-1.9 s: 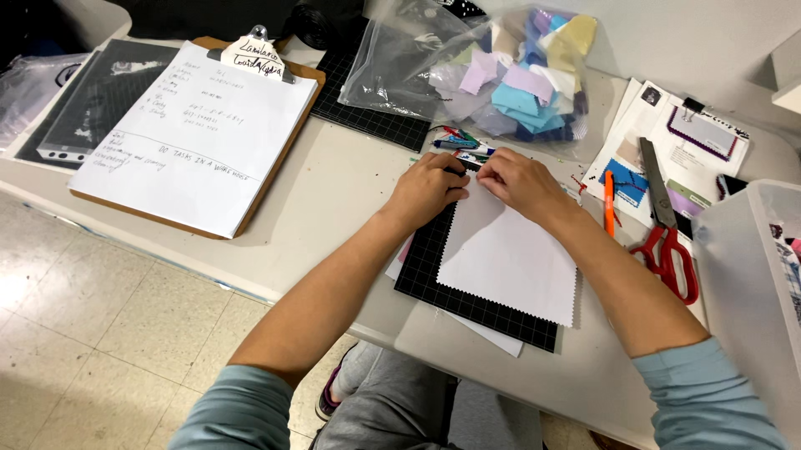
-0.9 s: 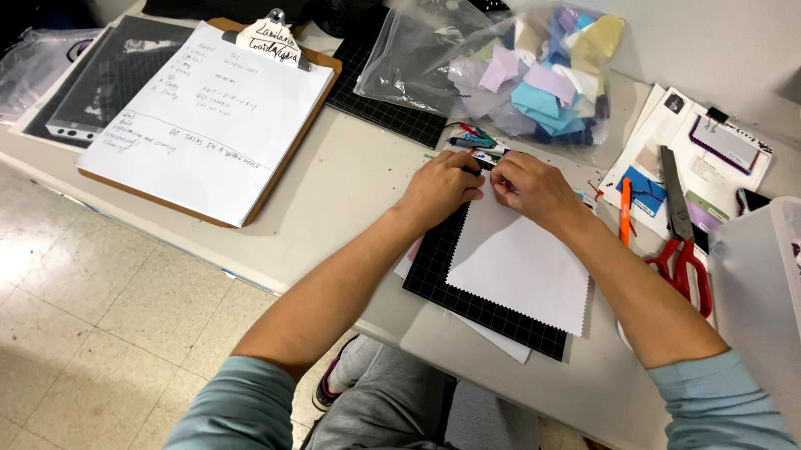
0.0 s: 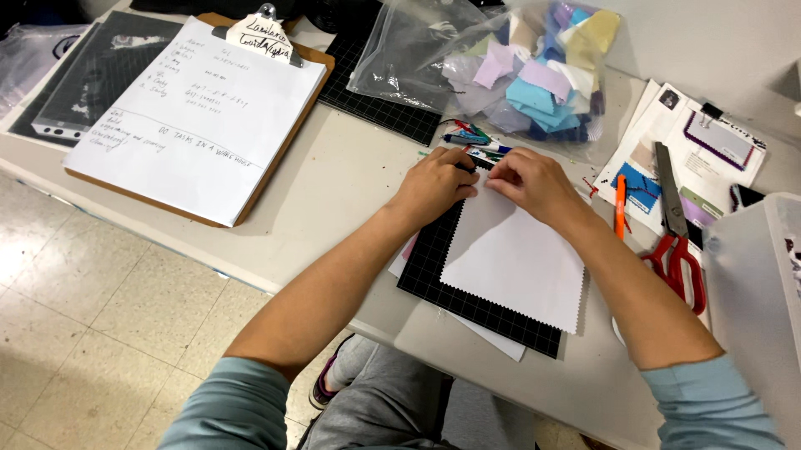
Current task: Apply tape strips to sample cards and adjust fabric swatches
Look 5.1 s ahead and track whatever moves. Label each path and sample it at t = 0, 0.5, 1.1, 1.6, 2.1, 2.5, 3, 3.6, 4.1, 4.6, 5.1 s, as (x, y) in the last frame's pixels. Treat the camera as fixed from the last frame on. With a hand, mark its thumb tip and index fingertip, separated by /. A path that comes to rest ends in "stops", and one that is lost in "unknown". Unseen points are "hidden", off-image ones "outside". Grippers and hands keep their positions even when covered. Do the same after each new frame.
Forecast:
left hand: (471, 193)/(474, 181) (472, 192)/(474, 180) (471, 192)/(474, 180) (471, 193)/(474, 181) (474, 196)/(478, 174) (466, 248)/(478, 191) (453, 283)/(476, 188) (447, 293)/(473, 190) stops
right hand: (491, 182)/(494, 177) (492, 173)/(496, 169) (491, 176)/(495, 172) (491, 182)/(495, 180) (474, 261)/(477, 255) (464, 274)/(469, 270) (462, 278)/(464, 274) (458, 278)/(464, 278) (460, 279)/(465, 276) (467, 282)/(468, 284) (462, 280)/(471, 275)

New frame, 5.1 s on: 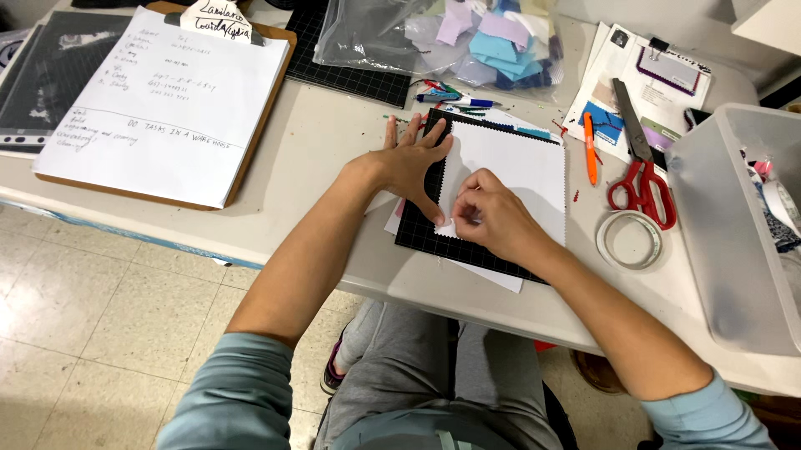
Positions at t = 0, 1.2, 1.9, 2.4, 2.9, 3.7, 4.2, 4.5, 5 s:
curled white tape backing strip: hidden outside (298, 81) stops
left hand: (445, 236)/(451, 139) (435, 228)/(443, 143) (462, 187)/(462, 131) (520, 259)/(524, 258) (526, 270)/(535, 262) (521, 275)/(531, 266) (532, 266)/(536, 256) (537, 262)/(540, 252) (527, 270)/(533, 258)
right hand: (454, 224)/(461, 218) outside (524, 84)/(524, 84) (554, 244)/(550, 242) (553, 250)/(556, 252) (552, 254)/(557, 247) (555, 240)/(551, 241) stops

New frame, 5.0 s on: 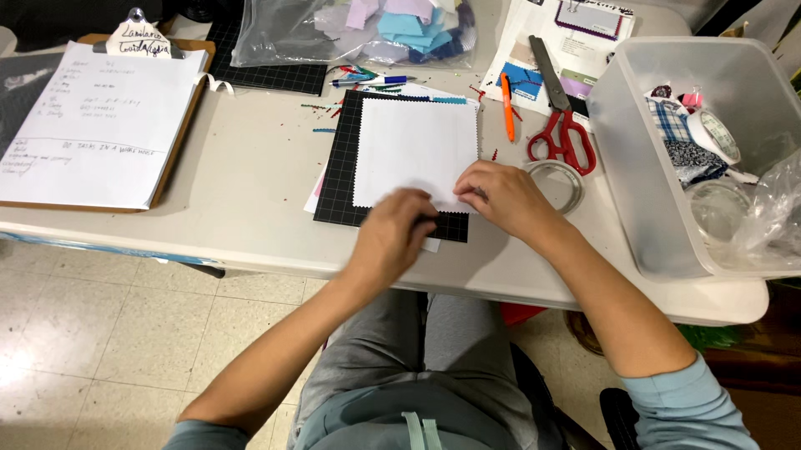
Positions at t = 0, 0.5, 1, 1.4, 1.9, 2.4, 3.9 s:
left hand: (431, 225)/(434, 212) (421, 210)/(426, 190) (416, 212)/(417, 192) (434, 212)/(421, 195) (429, 204)/(428, 201) (430, 209)/(429, 207) (246, 138)/(236, 121)
right hand: (462, 197)/(459, 195) (467, 202)/(462, 186) (470, 176)/(503, 152) (454, 190)/(480, 150) (444, 193)/(470, 146) (444, 192)/(470, 143) (464, 189)/(476, 164)

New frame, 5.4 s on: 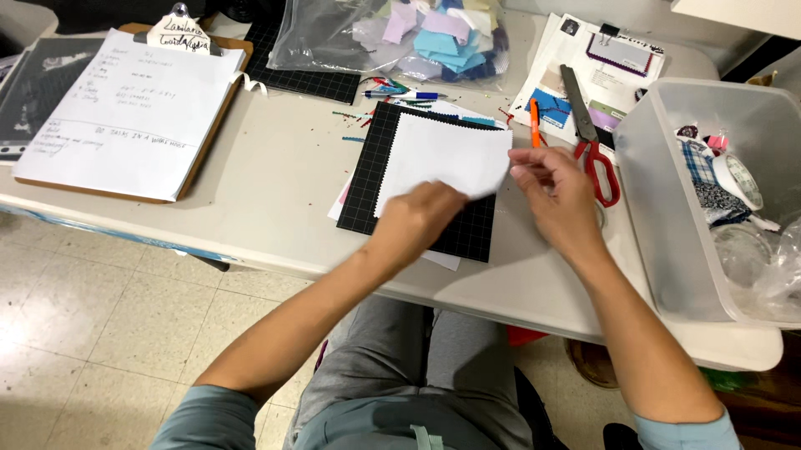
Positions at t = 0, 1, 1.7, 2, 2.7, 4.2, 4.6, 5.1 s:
white fabric swatch card with zigzag edges: (447, 162) (447, 179) stops
curled white tape backing strip: hidden hidden hidden hidden hidden (515, 150) (522, 108) (268, 140)
left hand: (454, 201)/(461, 202) (459, 248)/(460, 248) (457, 253)/(459, 253) (458, 258)/(461, 256) (459, 262)/(467, 258) (446, 252)/(470, 247) (444, 252)/(467, 246) (444, 253)/(452, 248)
right hand: (518, 168)/(512, 156) (482, 235)/(483, 238) (481, 241)/(486, 244) (485, 238)/(485, 242) (487, 242)/(491, 244) (502, 157)/(488, 133) (547, 92)/(516, 90) (337, 87)/(313, 60)

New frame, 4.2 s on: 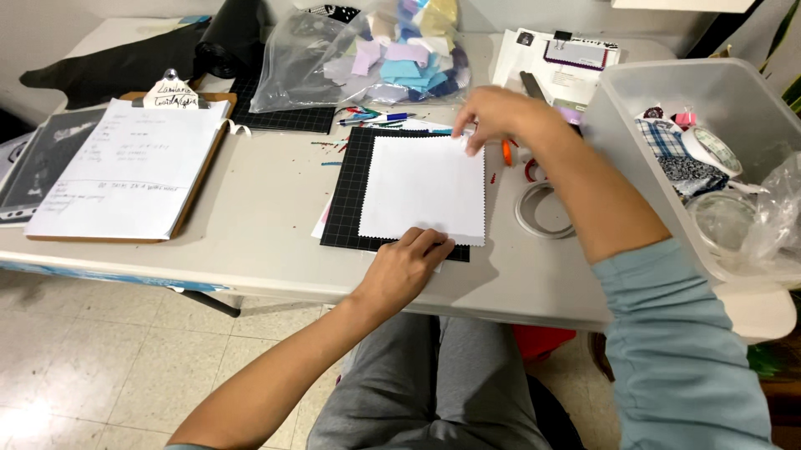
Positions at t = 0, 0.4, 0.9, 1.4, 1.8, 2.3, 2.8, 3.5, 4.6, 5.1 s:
white fabric swatch card with zigzag edges: (424, 189) (424, 189) (421, 189) (425, 191) (422, 189) (378, 129) (395, 119) (411, 181) (410, 193) (410, 194)
curled white tape backing strip: (468, 141) (474, 105) (248, 168) stops
left hand: (427, 252)/(448, 243) (425, 253)/(446, 243) (424, 254)/(431, 247) (436, 245)/(420, 212) (455, 252)/(422, 209) (364, 154)/(376, 159) (330, 141)/(350, 138) (356, 176)/(350, 169) (354, 189)/(346, 178) (353, 189)/(346, 178)
right hand: (470, 157)/(454, 138) (504, 93)/(476, 96) (309, 115)/(285, 96) (486, 172)/(503, 158) (477, 164)/(507, 147) (474, 129)/(467, 140) (447, 138)/(458, 127) (449, 169)/(465, 155) (447, 176)/(460, 157) (447, 176)/(464, 158)

